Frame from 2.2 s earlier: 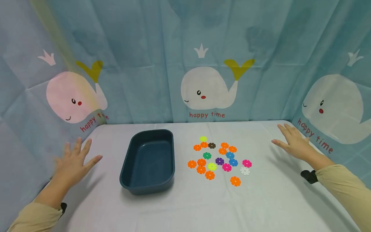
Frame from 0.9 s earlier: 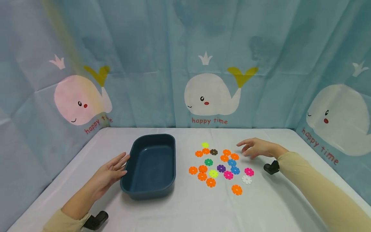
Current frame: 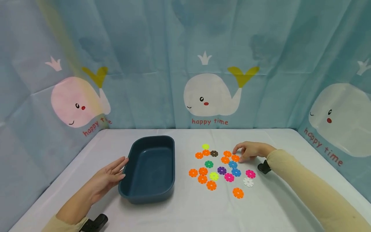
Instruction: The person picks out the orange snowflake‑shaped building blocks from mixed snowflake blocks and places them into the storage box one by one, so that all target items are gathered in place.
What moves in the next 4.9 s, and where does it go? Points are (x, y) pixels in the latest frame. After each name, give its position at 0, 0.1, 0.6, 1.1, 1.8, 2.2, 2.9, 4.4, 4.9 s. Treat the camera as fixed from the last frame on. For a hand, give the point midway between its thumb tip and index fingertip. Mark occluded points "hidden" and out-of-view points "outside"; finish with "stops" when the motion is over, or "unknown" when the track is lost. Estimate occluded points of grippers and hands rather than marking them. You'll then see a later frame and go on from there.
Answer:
orange snowflake block: (235, 158) (235, 158) (236, 158) (238, 157) (226, 147) (210, 145) (184, 146) (140, 180) (137, 191)
right hand: (233, 160) (233, 160) (235, 160) (238, 159) (223, 149) (208, 146) (180, 146) (134, 178) (129, 189)

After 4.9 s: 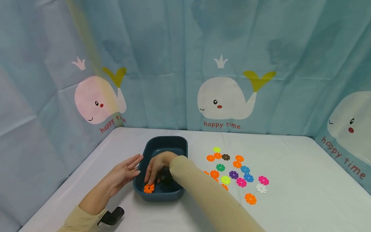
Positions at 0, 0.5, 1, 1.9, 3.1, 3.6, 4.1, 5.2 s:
right hand: (142, 185) (144, 182) (150, 166) (190, 152) (224, 165) (240, 187) (247, 201) (248, 201)

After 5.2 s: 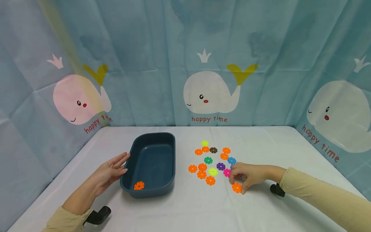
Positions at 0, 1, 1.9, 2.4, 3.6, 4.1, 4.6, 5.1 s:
orange snowflake block: (237, 188) (237, 180) (218, 158) (209, 153) (178, 147) (162, 148) (150, 147) (143, 153)
right hand: (234, 191) (234, 179) (215, 156) (207, 152) (176, 145) (160, 146) (147, 146) (140, 154)

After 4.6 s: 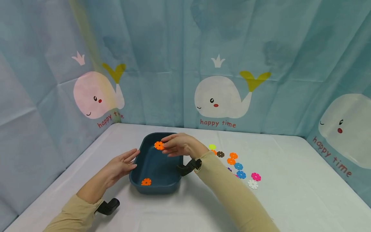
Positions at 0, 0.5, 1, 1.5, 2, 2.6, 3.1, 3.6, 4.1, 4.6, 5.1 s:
orange snowflake block: (159, 146) (153, 151) (150, 164) (150, 170) stops
right hand: (157, 144) (149, 151) (147, 163) (145, 168) (148, 160) (180, 145) (223, 140) (233, 150) (230, 155) stops

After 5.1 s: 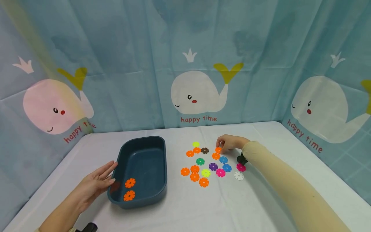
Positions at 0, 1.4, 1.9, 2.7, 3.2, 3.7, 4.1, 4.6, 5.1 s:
orange snowflake block: (219, 150) (199, 139) (171, 138) (137, 148) (133, 154) (135, 161) (135, 169) stops
right hand: (216, 152) (195, 139) (167, 138) (132, 148) (129, 154) (133, 163) (132, 169) (131, 165) (134, 164)

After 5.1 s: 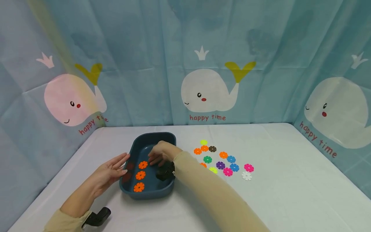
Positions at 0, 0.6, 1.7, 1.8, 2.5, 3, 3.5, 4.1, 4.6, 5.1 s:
orange snowflake block: (224, 155) (224, 155) (224, 155) (224, 155) (224, 155) (225, 154) (226, 149) (222, 146) (214, 146) (204, 144)
right hand: (143, 158) (160, 143) (216, 149) (217, 150) (219, 157) (223, 155) (223, 148) (217, 145) (210, 145) (201, 145)

